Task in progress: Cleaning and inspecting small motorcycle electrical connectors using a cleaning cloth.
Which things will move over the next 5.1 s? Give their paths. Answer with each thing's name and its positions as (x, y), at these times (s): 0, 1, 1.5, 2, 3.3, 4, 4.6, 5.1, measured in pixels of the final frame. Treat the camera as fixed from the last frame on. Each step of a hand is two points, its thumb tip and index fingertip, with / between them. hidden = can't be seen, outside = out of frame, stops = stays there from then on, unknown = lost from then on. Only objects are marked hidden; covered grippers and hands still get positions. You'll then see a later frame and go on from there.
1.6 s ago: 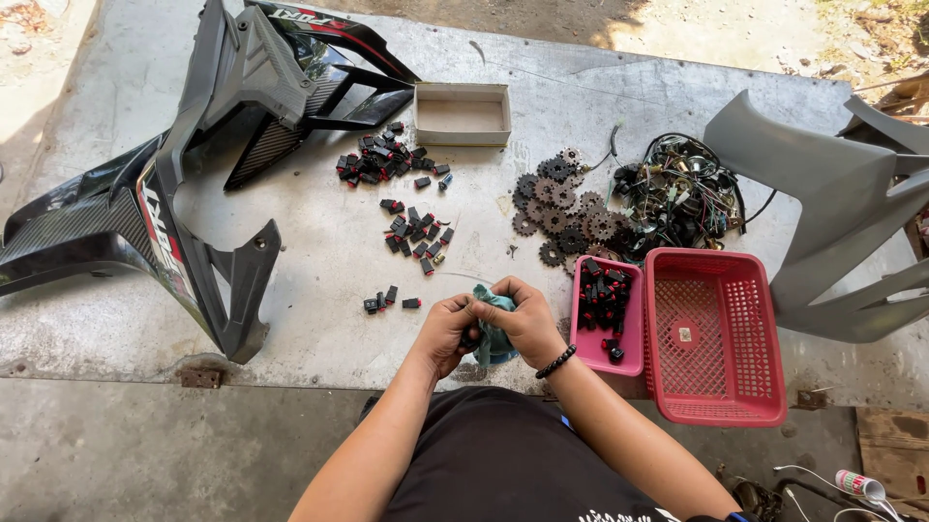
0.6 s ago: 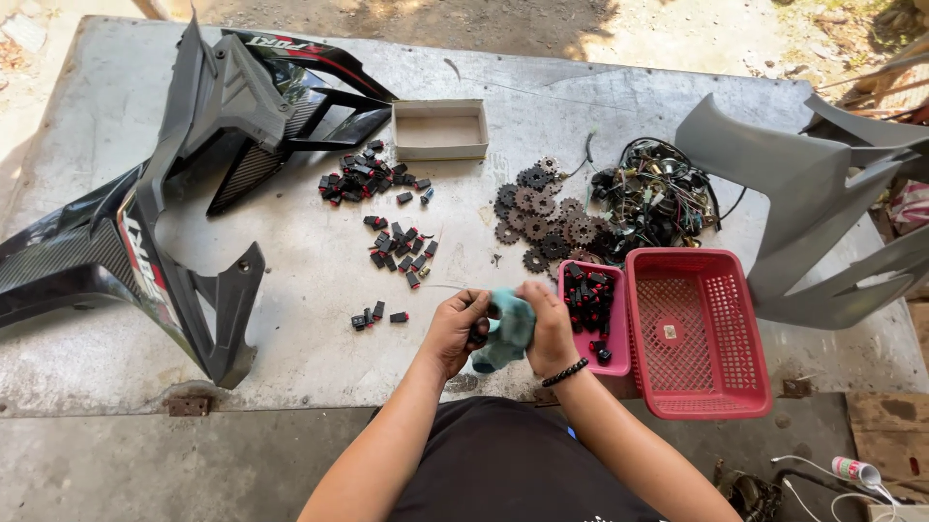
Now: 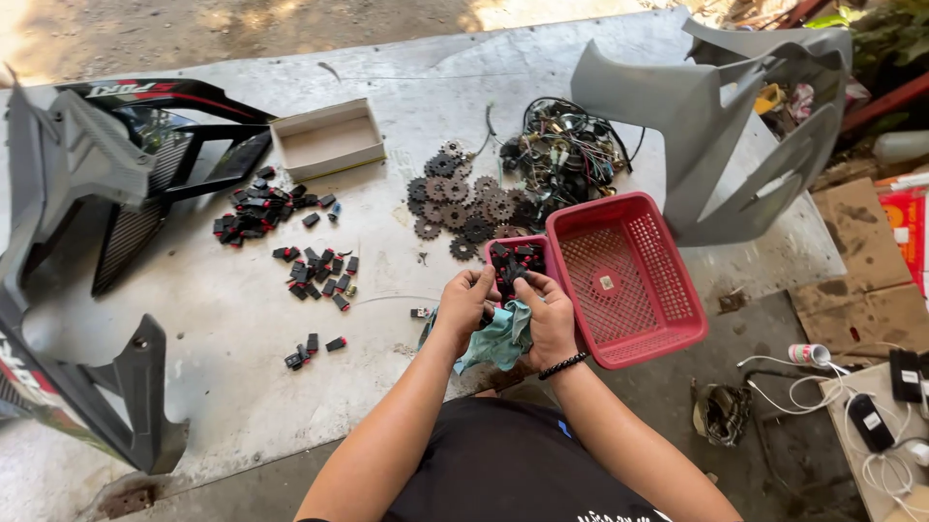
teal cleaning cloth: (498, 339) (414, 369) (404, 360) (411, 358) (417, 344) (398, 342) (407, 338) (400, 335)
small black switch connector: hidden (389, 322) (378, 311) (386, 314) (384, 304) (374, 328) stops
left hand: (489, 265)/(491, 283) (367, 324)/(372, 314) (380, 316)/(381, 306) (390, 321)/(394, 307) (390, 306)/(394, 302) (387, 319)/(390, 320) (393, 309)/(393, 308) (402, 314)/(391, 303)
right hand: (519, 279)/(524, 275) (389, 334)/(392, 313) (390, 318)/(388, 308) (393, 300)/(392, 306) (426, 262)/(419, 279) (384, 310)/(381, 309) (398, 287)/(400, 299) (397, 299)/(392, 295)

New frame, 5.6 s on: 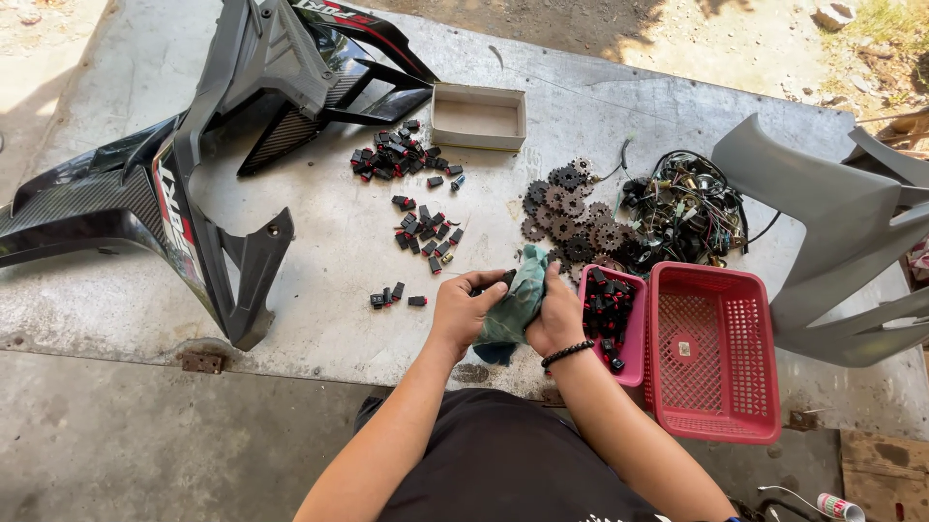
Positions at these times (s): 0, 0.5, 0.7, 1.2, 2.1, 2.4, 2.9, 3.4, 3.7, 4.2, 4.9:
teal cleaning cloth: (514, 302) (502, 306) (510, 296) (503, 305) (573, 349) (559, 337) (512, 313) (494, 322) (499, 318) (508, 316) (519, 330)
small black switch connector: (504, 277) (482, 290) (490, 268) (494, 285) hidden hidden hidden hidden hidden hidden hidden
left hand: (502, 288)/(502, 276) (496, 287)/(499, 279) (483, 278)/(488, 255) (498, 278)/(505, 298) (579, 306)/(579, 290) (568, 299)/(568, 271) (501, 279)/(505, 259) (497, 289)/(495, 282) (502, 289)/(498, 279) (505, 290)/(505, 277) (518, 299)/(517, 292)
right hand: (561, 255)/(537, 273) (534, 260)/(514, 279) (549, 255)/(527, 269) (509, 277)/(510, 264) (609, 310)/(622, 314) (596, 294)/(591, 292) (534, 273)/(533, 265) (510, 282)/(510, 290) (513, 276)/(505, 282) (519, 273)/(515, 279) (543, 290)/(533, 295)

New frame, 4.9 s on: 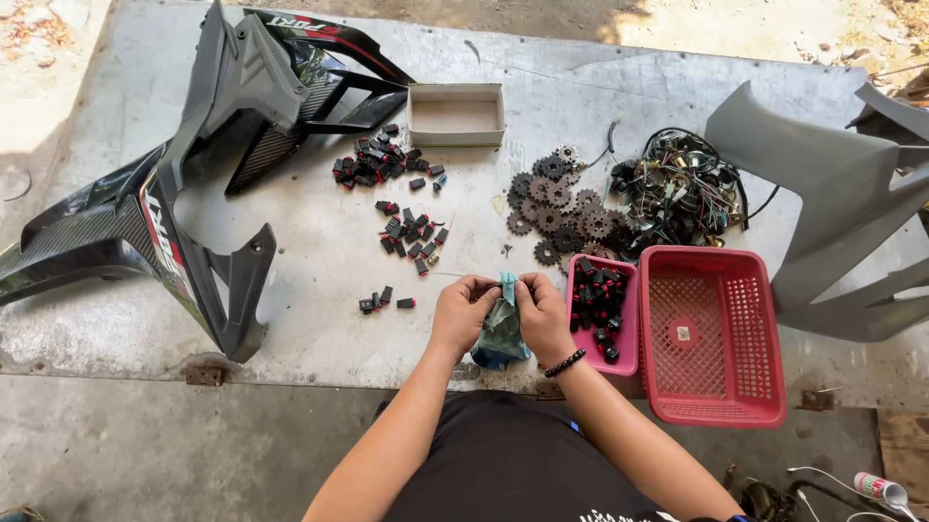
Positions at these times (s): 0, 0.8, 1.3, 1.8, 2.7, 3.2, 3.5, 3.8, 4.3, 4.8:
teal cleaning cloth: (499, 323) (516, 332) (462, 313) (446, 315) (562, 330) (559, 345) (510, 340) (453, 306) (436, 271) (458, 264)
left hand: (498, 291)/(497, 285) (507, 299)/(508, 298) (455, 284)/(458, 280) (447, 293)/(451, 301) (570, 295)/(570, 300) (554, 304)/(554, 314) (488, 300)/(492, 305) (421, 287)/(424, 290) (397, 232)/(383, 237) (402, 225)/(402, 232)
right hand: (521, 281)/(511, 287) (530, 292)/(521, 298) (475, 272)/(465, 274) (455, 273)/(457, 300) (589, 287)/(589, 294) (580, 299)/(580, 304) (513, 302)/(517, 291) (459, 276)/(453, 257) (435, 221)/(429, 203) (409, 220)/(411, 220)

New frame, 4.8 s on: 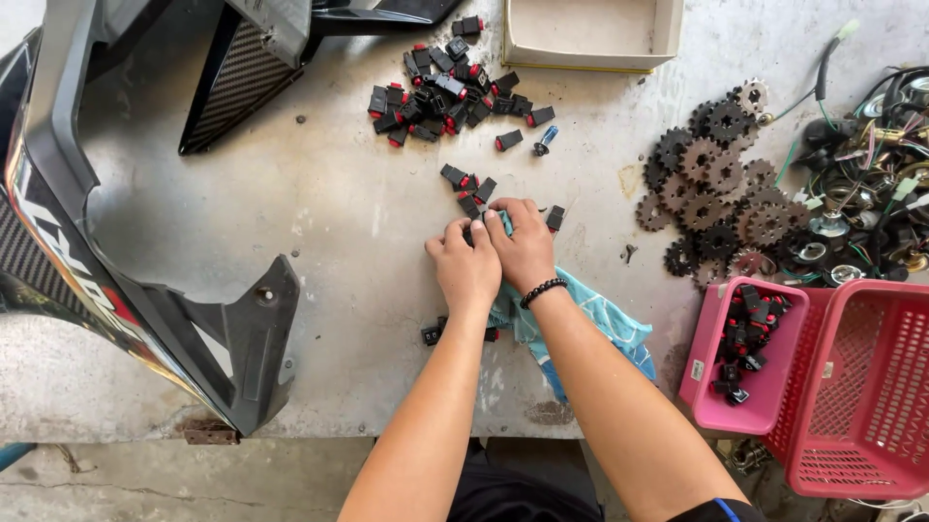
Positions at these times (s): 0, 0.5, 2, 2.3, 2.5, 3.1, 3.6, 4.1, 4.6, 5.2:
teal cleaning cloth: (566, 312) (570, 317) outside (715, 521) (669, 477) (668, 466) (651, 494) (663, 483) (719, 487) (671, 505)
handful of black and red connectors: (483, 228) (485, 238) (635, 471) (645, 484) (634, 455) (639, 453) (621, 447) (627, 434) (724, 454) (630, 447)
black connector with red tip: hidden hidden (716, 484) (683, 437) (673, 434) hidden hidden (682, 440) (753, 455) hidden
left hand: (478, 225)/(472, 224) (472, 226)/(480, 229) (655, 411)/(650, 419) (670, 439)/(664, 443) (663, 432)/(658, 435) (667, 441)/(653, 440) (642, 430)/(631, 437) (652, 415)/(636, 423) (750, 416)/(723, 434) (633, 384)/(634, 408)
right hand: (490, 218)/(490, 209) (495, 219)/(486, 218) (715, 503)/(734, 478) (779, 502)/(741, 439) (700, 445)/(687, 406) (701, 422)/(678, 442) (681, 458)/(662, 446) (694, 451)/(684, 434) (775, 461)/(769, 450) (649, 503)/(672, 463)

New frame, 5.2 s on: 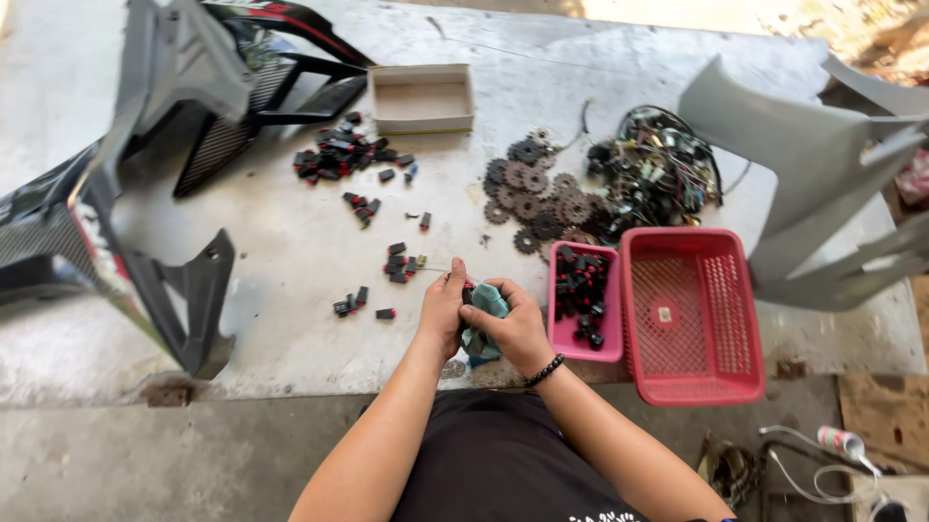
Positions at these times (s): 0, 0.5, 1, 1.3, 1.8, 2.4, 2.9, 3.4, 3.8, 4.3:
teal cleaning cloth: (483, 316) (454, 323) (472, 322) (466, 327) (459, 336) (461, 336) (459, 328) (462, 324) (459, 330) (469, 331)
handful of black and red connectors: (464, 302) (431, 320) (443, 303) (440, 301) (432, 302) (430, 309) (433, 303) (429, 306) (432, 301) (441, 295)
left hand: (456, 258)/(469, 285) (425, 276)/(441, 294) (463, 282)/(464, 304) (460, 284)/(461, 303) (452, 287)/(455, 306) (450, 294)/(455, 311) (451, 289)/(458, 308) (446, 291)/(450, 312) (454, 285)/(456, 301) (467, 282)/(462, 301)
right hand: (462, 308)/(479, 288) (447, 299)/(450, 277) (496, 273)/(496, 279) (461, 292)/(459, 276) (451, 292)/(449, 289) (456, 300)/(472, 310) (448, 297)/(447, 282) (452, 297)/(467, 302) (458, 284)/(451, 282) (478, 283)/(473, 286)

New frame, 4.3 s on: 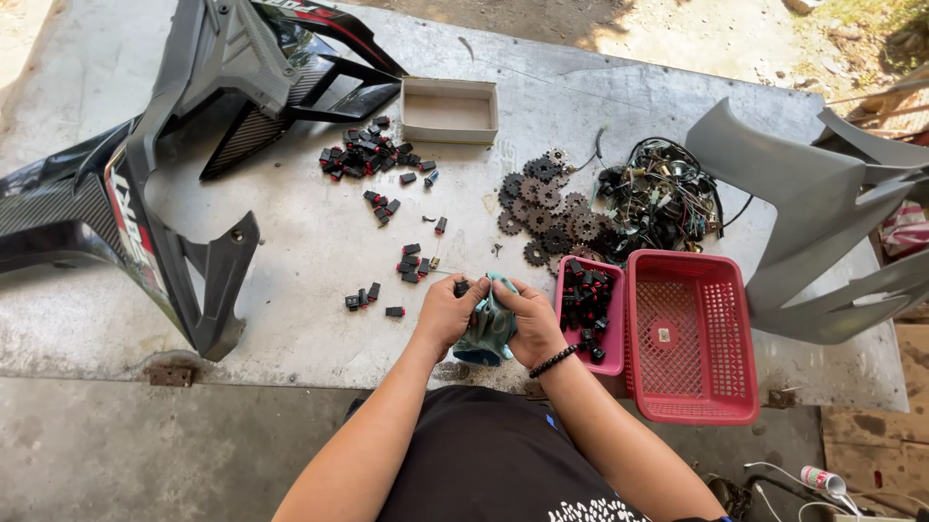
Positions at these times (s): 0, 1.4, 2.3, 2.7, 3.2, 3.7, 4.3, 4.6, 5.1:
teal cleaning cloth: (488, 325) (481, 332) (484, 333) (486, 330) (483, 330) (480, 334) (475, 337) (475, 336) (500, 341)
handful of black and red connectors: (462, 290) (459, 325) (460, 330) (460, 326) (461, 322) hidden hidden hidden hidden
black connector with red button: hidden (469, 286) (477, 294) (482, 294) (477, 285) (480, 287) (472, 288) (463, 288) (509, 295)
left hand: (488, 278)/(480, 298) (471, 288)/(476, 293) (479, 294)/(473, 314) (477, 294)/(472, 311) (475, 287)/(476, 303) (481, 298)/(478, 311) (472, 297)/(473, 307) (468, 299)/(469, 312) (500, 307)/(495, 318)
right hand: (500, 279)/(494, 282) (478, 299)/(484, 297) (481, 294)/(474, 293) (481, 297)/(479, 290) (490, 293)/(485, 287) (485, 289)/(478, 288) (482, 289)/(484, 298) (485, 313)/(455, 289) (515, 301)/(510, 289)

